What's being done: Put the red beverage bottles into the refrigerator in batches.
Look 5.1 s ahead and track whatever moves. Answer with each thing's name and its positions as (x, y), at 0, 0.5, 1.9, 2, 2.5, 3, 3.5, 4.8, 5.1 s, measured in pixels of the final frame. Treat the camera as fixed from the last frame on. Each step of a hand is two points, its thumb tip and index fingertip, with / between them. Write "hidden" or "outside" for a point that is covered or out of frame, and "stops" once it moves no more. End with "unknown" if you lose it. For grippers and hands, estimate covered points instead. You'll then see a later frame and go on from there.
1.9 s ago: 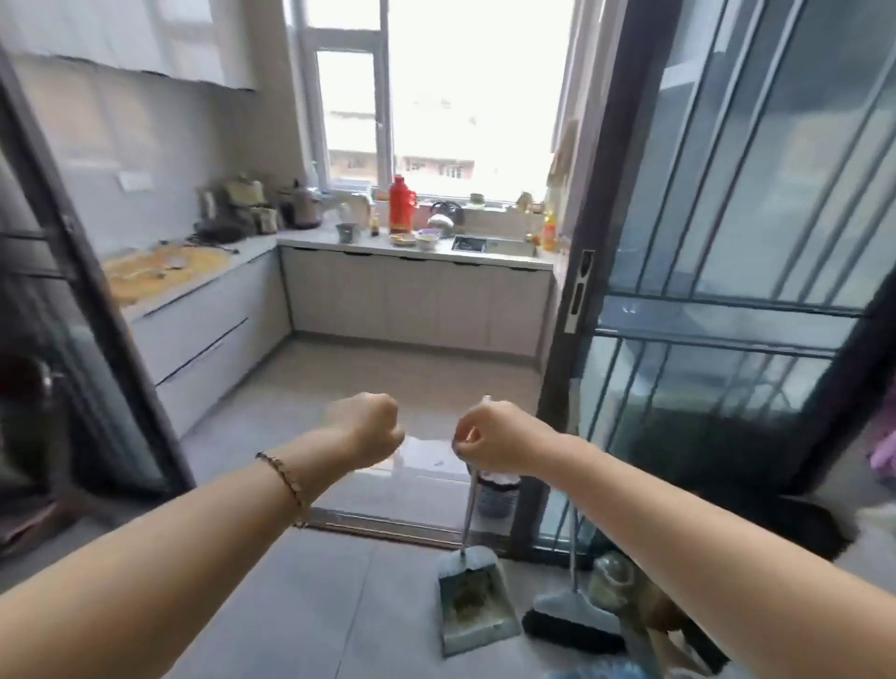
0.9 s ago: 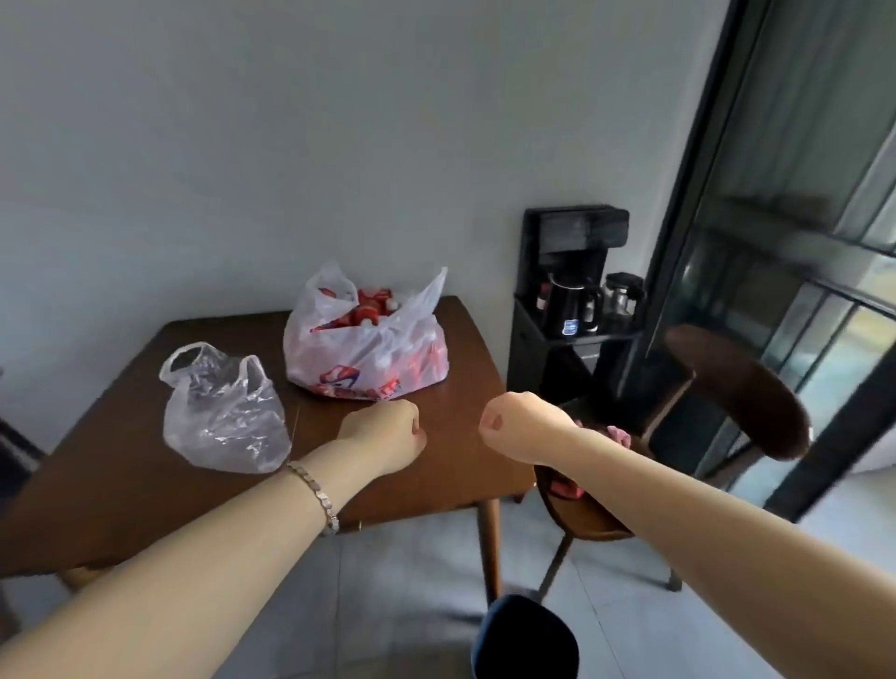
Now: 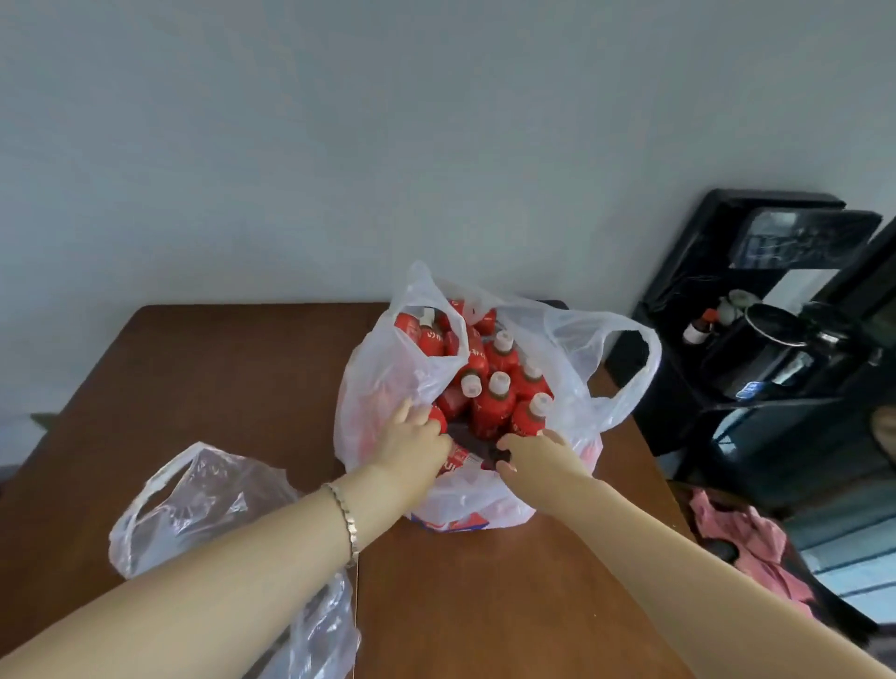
red juice bottle with white cap: (434, 419) (434, 419) (457, 485) (456, 482) (450, 479) (456, 485) (473, 445) hidden hidden
red juice bottle with white cap: hidden (496, 482) (506, 483) (507, 481) (506, 475) (508, 478) (521, 409) hidden hidden
red juice bottle with white cap: (469, 357) (469, 357) (469, 357) (469, 357) (467, 351) (491, 345) (583, 387) hidden hidden
left hand: (426, 459)/(439, 433) (407, 501)/(412, 429) (510, 471)/(492, 458) (515, 465)/(494, 453) (521, 464)/(507, 433) (523, 461)/(508, 432) (537, 389)/(495, 369) unknown
right hand: (498, 450)/(496, 445) (497, 484)/(508, 455) (489, 470)/(494, 428) (500, 464)/(494, 430) (469, 395)/(461, 380) (496, 327)/(502, 330) (570, 355)/(580, 352) unknown

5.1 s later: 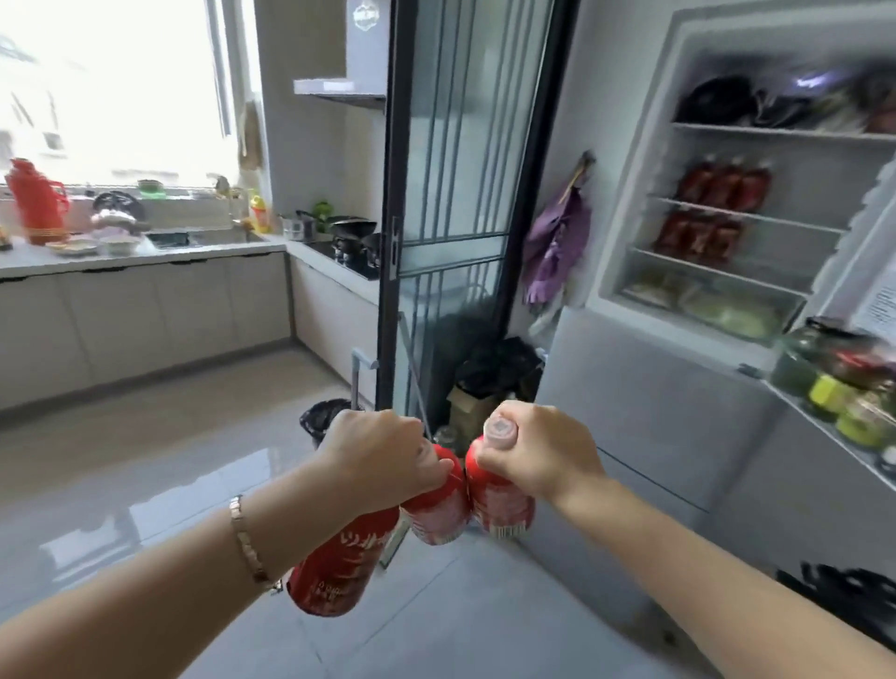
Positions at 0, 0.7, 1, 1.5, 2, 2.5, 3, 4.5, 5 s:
red juice bottle with white cap: (340, 557) (556, 309) (618, 283) (656, 246) (660, 246) (661, 246) (679, 235) (686, 221) (676, 232)
red juice bottle with white cap: (435, 498) (604, 293) (662, 267) (696, 232) (699, 234) (699, 234) (708, 234) stops
red juice bottle with white cap: (500, 484) (636, 299) (691, 274) (727, 239) (732, 244) (740, 241) (733, 217) (742, 242) (755, 255)
left hand: (456, 449)/(412, 448) (624, 279)/(601, 276) (677, 255)/(656, 254) (714, 220)/(692, 220) (721, 220)/(702, 220) (722, 222)/(700, 220) (731, 208)/(706, 207) (706, 230)/(687, 213) (719, 243)/(701, 218)
right hand: (472, 443)/(497, 440) (637, 288)/(651, 293) (692, 263)/(702, 269) (744, 222)/(748, 232) (747, 221)/(761, 233) (741, 247)/(754, 249) (691, 246)/(722, 231) (738, 250)/(765, 238) (752, 252)/(770, 259)

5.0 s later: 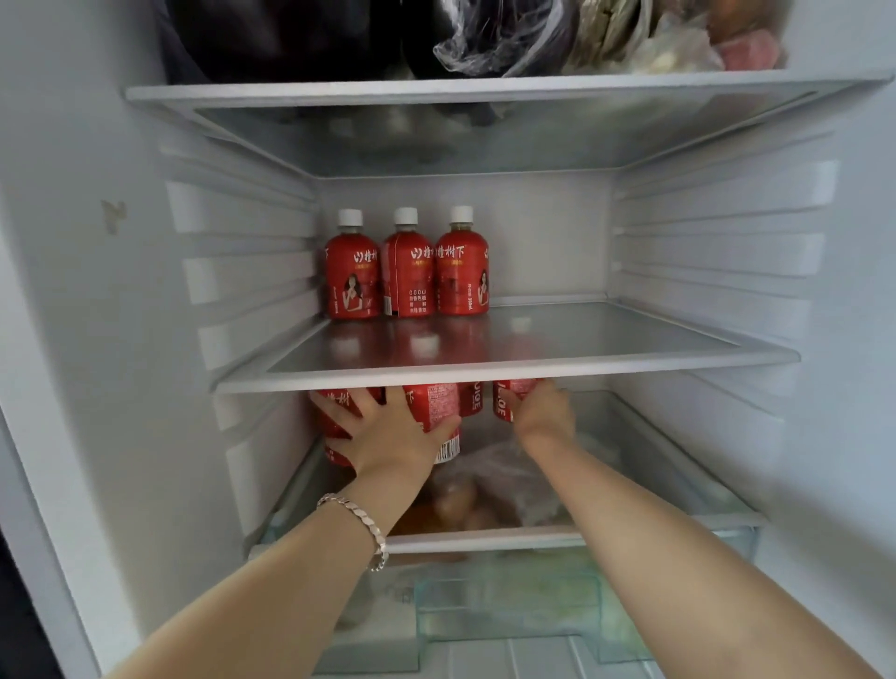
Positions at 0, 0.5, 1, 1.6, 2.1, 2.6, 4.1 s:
red juice bottle with white cap: (344, 417) (352, 397) (364, 398) (342, 392) (348, 396) (340, 396) hidden
red juice bottle with white cap: (433, 417) (431, 414) (564, 401) (551, 389) (555, 391) (555, 391) hidden
left hand: (454, 413)/(383, 360) (436, 391)/(396, 370) (405, 417)/(399, 389) (369, 404)/(374, 369) (362, 436)/(374, 386) (356, 431)/(370, 398) unknown
right hand: (506, 391)/(534, 390) (412, 444)/(437, 373) (535, 387)/(591, 376) (543, 400)/(541, 400) (478, 441)/(471, 400) (439, 443)/(422, 437) unknown

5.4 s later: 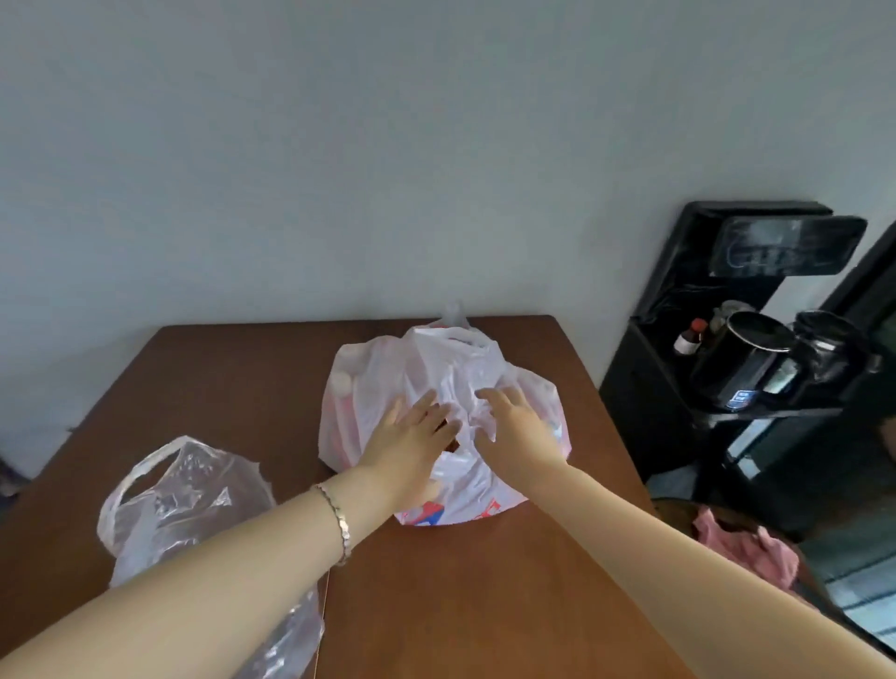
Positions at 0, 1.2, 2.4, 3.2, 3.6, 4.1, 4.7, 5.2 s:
red cola can: hidden (424, 348) (401, 363) (429, 339) (421, 339) (370, 337) (378, 347) (395, 381)
red juice bottle with white cap: hidden hidden (438, 346) (493, 351) (460, 371) (425, 341) (422, 360) (454, 443)
left hand: (447, 470)/(457, 413) (431, 370)/(431, 360) (409, 337)/(405, 336) (441, 330)/(440, 343) (413, 312)/(449, 346) (351, 316)/(406, 330) (372, 320)/(410, 347) (404, 356)/(412, 383)
right hand: (478, 423)/(474, 385) (559, 373)/(553, 384) (423, 348)/(442, 343) (480, 349)/(495, 341) (449, 351)/(464, 356) (446, 357)/(438, 362) (417, 343)/(429, 338) (454, 400)/(463, 396)

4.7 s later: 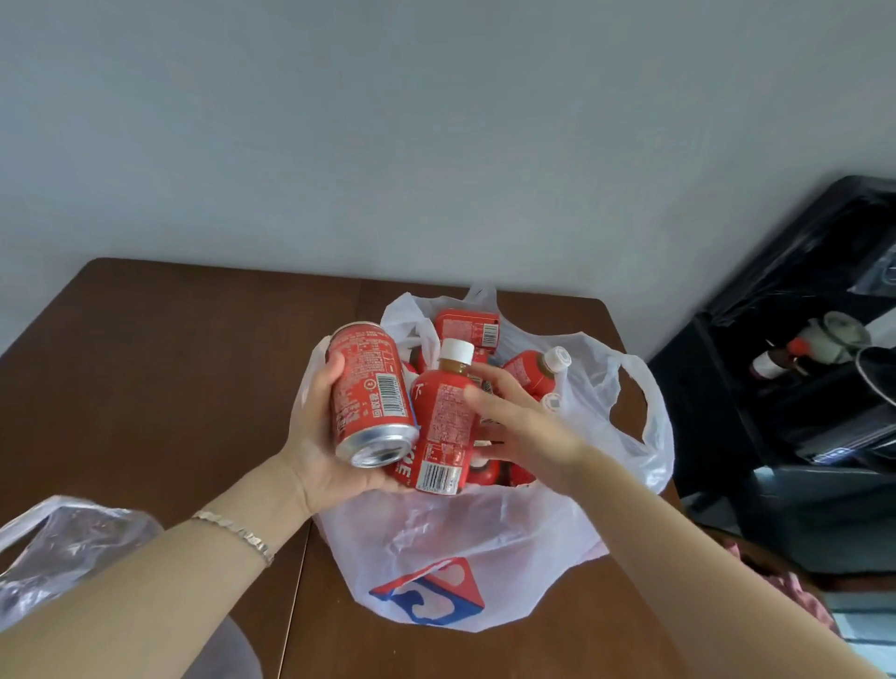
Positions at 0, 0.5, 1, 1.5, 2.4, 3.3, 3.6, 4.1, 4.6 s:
red cola can: (371, 395) (394, 444) (404, 448) (417, 458) (562, 515) hidden hidden hidden hidden
red juice bottle with white cap: (441, 423) (474, 541) (479, 525) (484, 525) outside hidden hidden hidden hidden
red juice bottle with white cap: (483, 468) (483, 468) (461, 464) (473, 450) (677, 606) hidden hidden hidden hidden
left hand: (363, 366)/(422, 382) (413, 418)/(419, 436) (423, 430)/(417, 434) (444, 435)/(426, 433) (653, 544)/(601, 458) unknown
right hand: (438, 404)/(452, 371) (480, 470)/(493, 462) (461, 450)/(467, 423) (466, 440)/(485, 421) (730, 590)/(781, 579) unknown

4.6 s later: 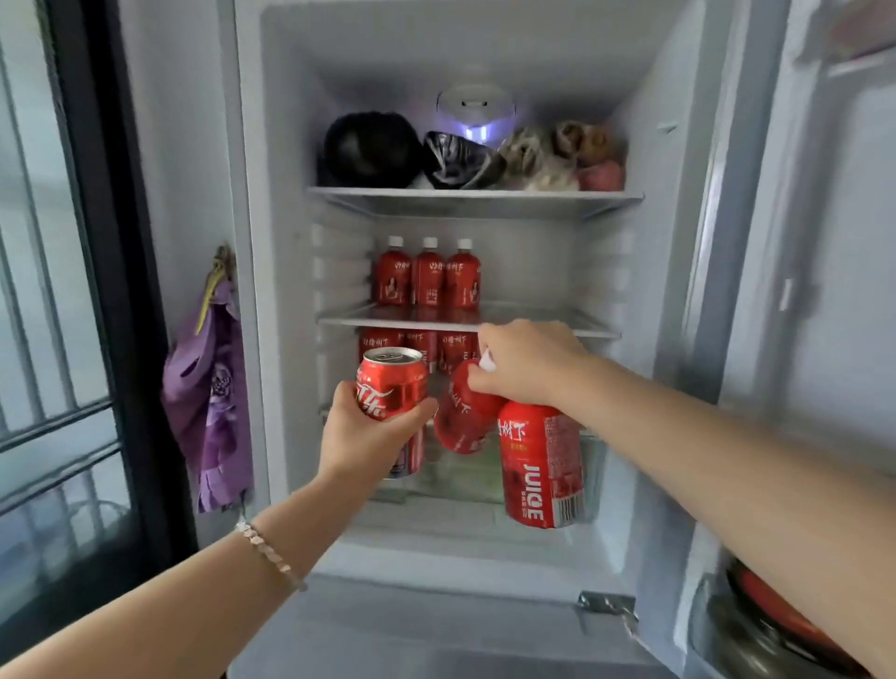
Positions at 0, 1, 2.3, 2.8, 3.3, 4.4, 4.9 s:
red cola can: (391, 410) (382, 363) (382, 363) (382, 363) (385, 358) (412, 353) (411, 346)
red juice bottle with white cap: (540, 459) (470, 414) (493, 388) (489, 371) (486, 357) stops
red juice bottle with white cap: (468, 407) (442, 368) (454, 378) (448, 368) (446, 365) (446, 358) (445, 351)
left hand: (434, 403)/(389, 381) (443, 386)/(431, 341) (472, 380)/(453, 340) (461, 370)/(430, 351) (405, 376)/(366, 353) (407, 367)/(402, 350) (403, 375)/(405, 355)
right hand: (466, 358)/(484, 346) (428, 335)/(453, 331) (484, 338)/(509, 331) (477, 356)/(517, 334) (438, 370)/(505, 331) (426, 372)/(441, 372) (445, 379)/(437, 382)

